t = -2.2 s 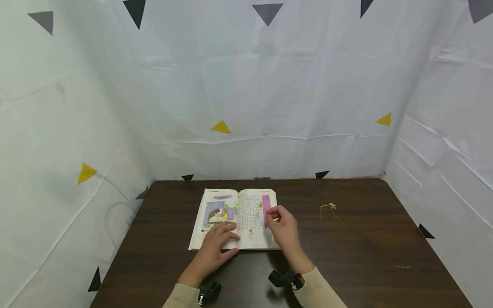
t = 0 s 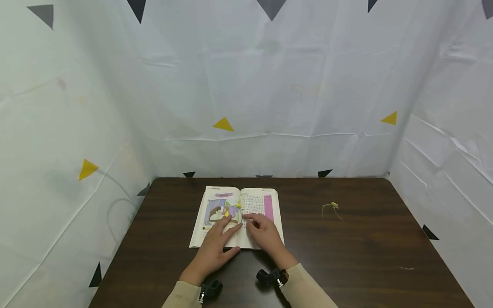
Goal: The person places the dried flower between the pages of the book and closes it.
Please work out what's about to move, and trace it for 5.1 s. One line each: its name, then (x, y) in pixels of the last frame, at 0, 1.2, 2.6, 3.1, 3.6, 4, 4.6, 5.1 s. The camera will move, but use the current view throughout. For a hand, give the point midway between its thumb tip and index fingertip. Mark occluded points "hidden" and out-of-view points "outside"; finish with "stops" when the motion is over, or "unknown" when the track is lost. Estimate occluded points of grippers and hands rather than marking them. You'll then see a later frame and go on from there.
left hand: (243, 233) (245, 236) (238, 227) (220, 216) (233, 232) (242, 237) stops
right hand: (246, 218) (272, 230) (253, 236) (256, 234) (272, 224) (269, 227) (270, 227) (305, 217)

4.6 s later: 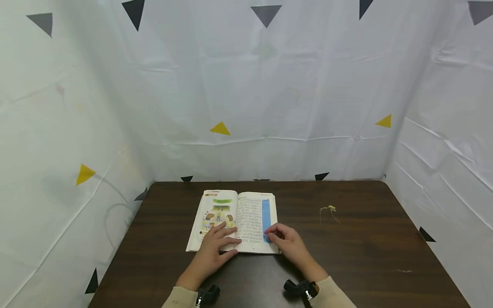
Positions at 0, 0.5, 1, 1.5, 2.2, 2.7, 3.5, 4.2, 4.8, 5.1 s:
yellow dried flower with curved stem: (332, 209) (332, 209) (332, 209) (331, 207) (334, 206) (335, 206) (323, 206) (282, 205) (252, 218) (244, 218)
right hand: (268, 230) (302, 220) (334, 213) (331, 213) (333, 215) (333, 214) (324, 209) (285, 208) (257, 219) (247, 218)

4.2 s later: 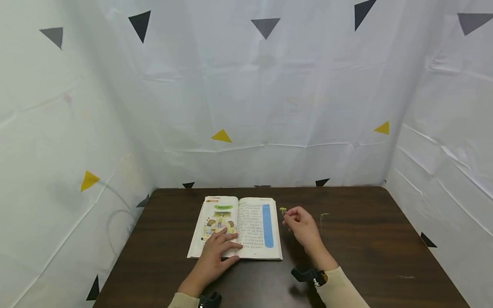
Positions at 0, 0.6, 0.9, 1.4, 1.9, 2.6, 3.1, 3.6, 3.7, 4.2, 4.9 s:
yellow dried flower with curved stem: (283, 210) (254, 223) (245, 223) (242, 224) (241, 224) (239, 225) (239, 225) (239, 225) (239, 225) (239, 225) hidden
right hand: (285, 213) (258, 224) (249, 223) (244, 223) (242, 226) (256, 233) (270, 240) (271, 241) (270, 238) (273, 240) (267, 233)

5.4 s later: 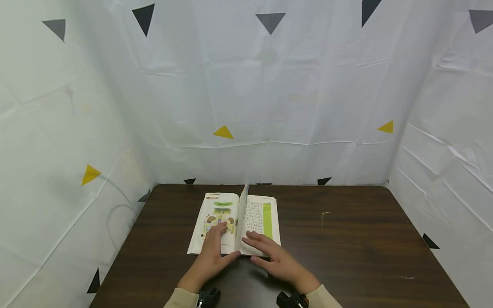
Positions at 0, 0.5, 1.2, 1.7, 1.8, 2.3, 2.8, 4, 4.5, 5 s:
left hand: (236, 235) (221, 223) (231, 234) (239, 239) (242, 241) (245, 244) stops
right hand: (249, 244) (250, 245) (261, 238) (261, 240) (261, 240) (262, 240) (276, 243) (324, 227) (331, 226) (330, 231)

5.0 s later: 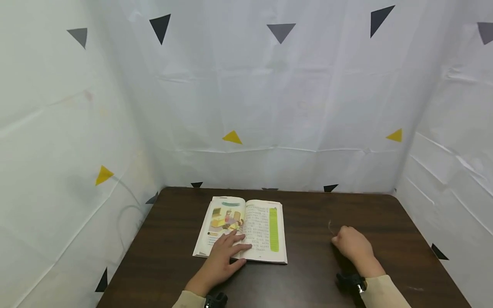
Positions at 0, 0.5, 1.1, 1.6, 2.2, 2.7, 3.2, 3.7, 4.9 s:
thin bent dried sprig: (330, 227) (340, 225) (333, 228) (318, 224) (278, 228) (249, 229) stops
right hand: (336, 238) (338, 233) (338, 228) (322, 224) (283, 225) (258, 224) (257, 224) (250, 230) (252, 230)

